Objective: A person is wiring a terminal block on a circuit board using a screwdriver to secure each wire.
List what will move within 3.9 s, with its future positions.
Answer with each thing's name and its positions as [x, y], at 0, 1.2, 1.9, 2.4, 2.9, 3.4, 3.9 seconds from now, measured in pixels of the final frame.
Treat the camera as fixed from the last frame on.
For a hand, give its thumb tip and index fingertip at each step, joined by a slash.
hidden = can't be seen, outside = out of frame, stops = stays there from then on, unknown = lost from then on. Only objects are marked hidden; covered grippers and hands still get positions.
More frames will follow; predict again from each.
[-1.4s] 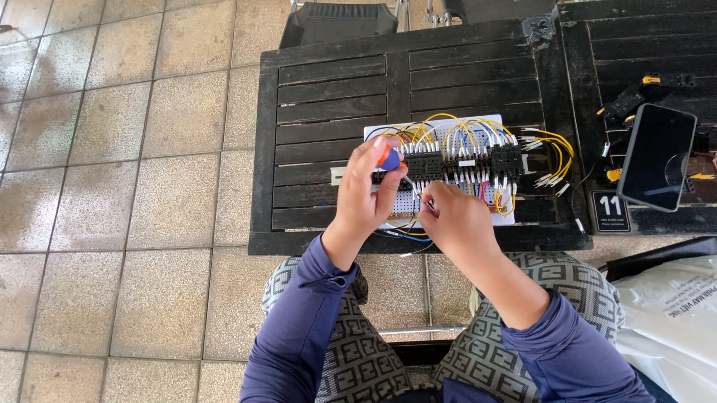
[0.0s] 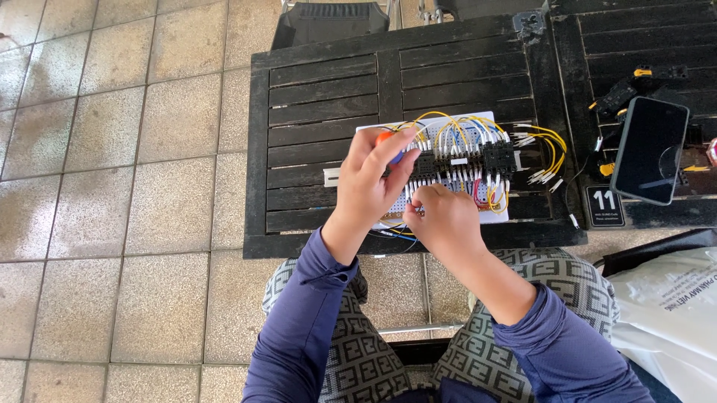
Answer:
blue and orange screwdriver: [394, 153] [385, 153] [386, 154] [402, 159] [408, 160] [406, 167] [404, 172]
black wire with white ferrules: [421, 208] [527, 132] hidden hidden hidden hidden hidden
left hand: [411, 152]/[411, 128] [407, 156]/[382, 126] [408, 162]/[383, 127] [406, 169]/[406, 139] [425, 163]/[414, 130] [422, 173]/[410, 140] [420, 174]/[411, 147]
right hand: [413, 207]/[420, 207] [514, 117]/[511, 127] [408, 204]/[414, 205] [409, 202]/[415, 204] [413, 201]/[416, 205] [418, 202]/[425, 215] [411, 208]/[416, 215]

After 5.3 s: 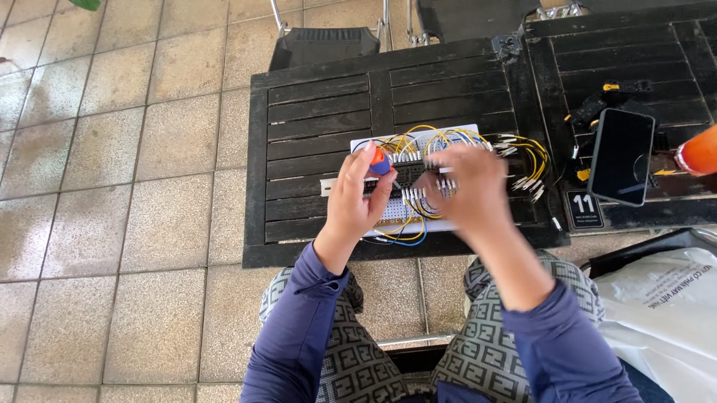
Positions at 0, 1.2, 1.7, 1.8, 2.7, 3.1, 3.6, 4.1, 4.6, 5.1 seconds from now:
blue and orange screwdriver: [382, 165] [407, 145] [381, 148] [385, 148] [392, 125] [393, 133] [389, 139] [368, 150] [375, 147] [403, 143]
white board with wired terminal blocks: [420, 179] [420, 175] [408, 173] [413, 171] [421, 159] stops
left hand: [390, 174]/[371, 143] [411, 155]/[417, 115] [387, 160]/[379, 126] [389, 159]/[385, 124] [412, 130]/[391, 94] [420, 138]/[394, 102] [409, 143]/[390, 117] [385, 151]/[358, 125] [392, 151]/[364, 124] [406, 152]/[410, 120]
right hand: [423, 170]/[426, 165] [394, 187]/[405, 169] [391, 191]/[394, 158] [393, 185]/[399, 154] [400, 180]/[409, 161] [413, 184]/[417, 187] [408, 176]/[413, 183] [408, 175]/[407, 182] [411, 192]/[413, 195] [409, 192]/[422, 205]

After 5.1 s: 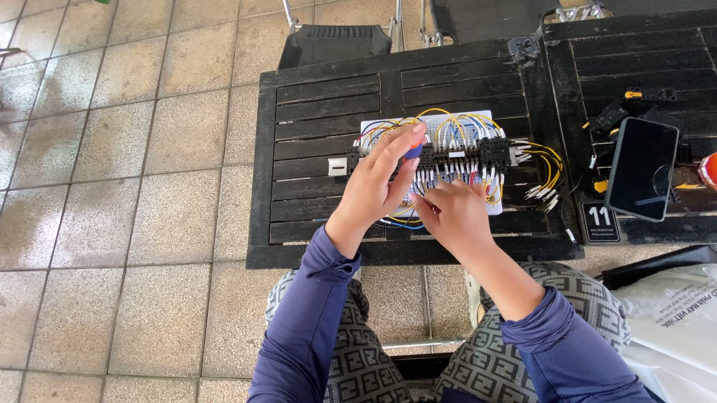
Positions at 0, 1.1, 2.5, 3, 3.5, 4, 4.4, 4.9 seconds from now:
blue and orange screwdriver: [413, 150] [416, 149] [409, 144] [400, 138] [396, 138] [403, 135] [401, 134] [404, 125]
black wire with white ferrules: [431, 206] [425, 209] [428, 209] [431, 203] [565, 175] hidden hidden hidden
black wire with white ferrules: hidden hidden hidden hidden hidden [446, 200] [426, 196] [430, 196]
left hand: [416, 159]/[422, 127] [423, 156]/[423, 118] [424, 145]/[417, 105] [413, 150]/[393, 106] [409, 151]/[388, 115] [411, 148]/[395, 107] [410, 146]/[388, 104] [409, 137]/[391, 91]
right hand: [418, 198]/[430, 211] [420, 205]/[425, 207] [429, 204]/[421, 207] [419, 199]/[421, 202] [569, 133]/[559, 130] [525, 137]/[524, 127] [419, 192]/[422, 185] [422, 189]/[423, 189]

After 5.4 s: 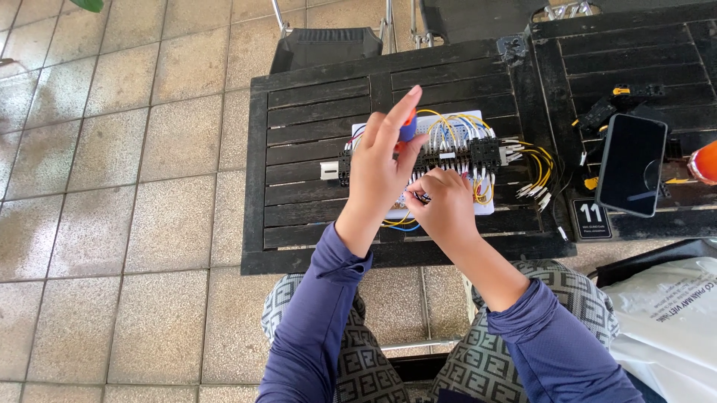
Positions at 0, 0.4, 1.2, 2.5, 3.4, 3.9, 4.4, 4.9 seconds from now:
blue and orange screwdriver: [408, 128] [405, 139] [383, 125] [415, 137] [409, 133] [397, 132] [396, 130] [410, 134]
black wire with white ferrules: [422, 197] [422, 197] [438, 216] [429, 207] [432, 207] [434, 207] [444, 215] [436, 206]
left hand: [423, 133]/[412, 92] [420, 138]/[418, 107] [389, 141]/[363, 99] [425, 140]/[428, 97] [412, 145]/[413, 98] [416, 134]/[396, 90] [413, 137]/[394, 100] [422, 142]/[417, 102]
right hand: [414, 189]/[412, 191] [414, 189]/[412, 193] [430, 225]/[436, 223] [425, 197]/[429, 204] [424, 196]/[424, 202] [425, 198]/[426, 204] [438, 222]/[439, 223] [427, 202]/[429, 206]

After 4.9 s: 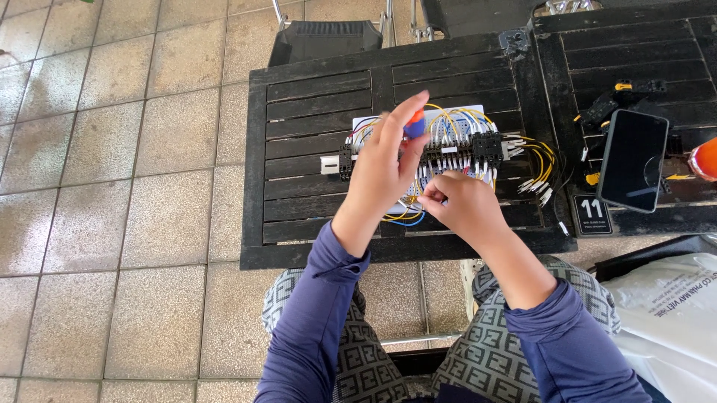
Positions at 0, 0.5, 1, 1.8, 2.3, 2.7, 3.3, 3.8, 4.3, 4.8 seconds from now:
blue and orange screwdriver: [414, 127] [418, 130] [411, 127] [395, 129] [413, 134] [412, 140] [409, 132] [332, 148] [317, 144] [329, 144]
yellow wire with white ferrules: hidden hidden hidden [419, 195] [417, 192] [417, 191] [419, 193] [415, 192] [504, 138] [536, 142]
left hand: [426, 135]/[422, 94] [430, 137]/[424, 100] [429, 135]/[408, 100] [409, 135]/[393, 100] [427, 141]/[421, 108] [434, 142]/[423, 113] [418, 136]/[417, 98] [315, 142]/[289, 120] [294, 137]/[268, 119] [308, 138]/[283, 116]
right hand: [428, 197]/[431, 201] [430, 195]/[431, 198] [434, 211]/[443, 211] [417, 191]/[419, 189] [417, 183]/[422, 187] [423, 184]/[421, 191] [424, 189]/[422, 198] [420, 183]/[420, 186] [525, 108]/[536, 104] [529, 134]/[529, 128]

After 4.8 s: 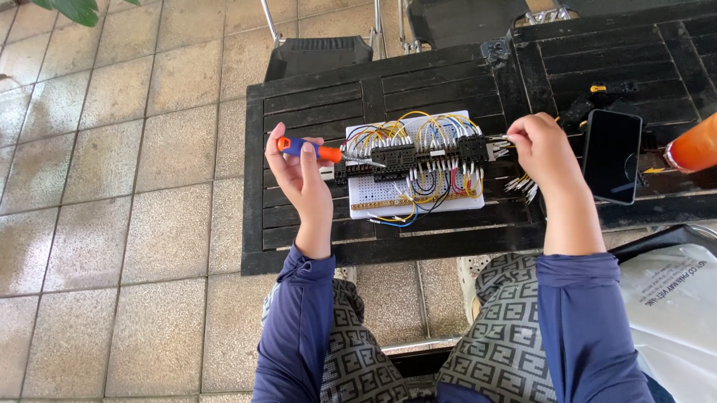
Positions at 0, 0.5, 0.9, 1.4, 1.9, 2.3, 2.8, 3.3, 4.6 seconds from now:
blue and orange screwdriver: [323, 152] [337, 151] [378, 153] [416, 135] [409, 131] [409, 158] [414, 143] [315, 168] [311, 169]
yellow wire with white ferrules: [518, 143] [523, 152] [528, 160] [528, 160] [528, 160] [528, 160] [528, 160] [528, 160] hidden
yellow wire with white ferrules: hidden hidden [405, 197] [411, 195] [410, 195] [411, 201] [408, 200] [400, 199] [515, 144]
left hand: [303, 147]/[279, 128] [325, 145]/[299, 124] [387, 157]/[368, 124] [421, 140]/[431, 104] [408, 139]/[417, 92] [433, 149]/[421, 134] [428, 151]/[424, 121] [297, 154]/[291, 147] [288, 158]/[290, 156]
right hand: [512, 137]/[512, 131] [490, 131]/[485, 128] [406, 187]/[411, 193] [421, 187]/[422, 192] [424, 188]/[424, 199] [424, 193]/[423, 206] [419, 194]/[419, 203] [403, 194]/[413, 200] [522, 137]/[513, 135]

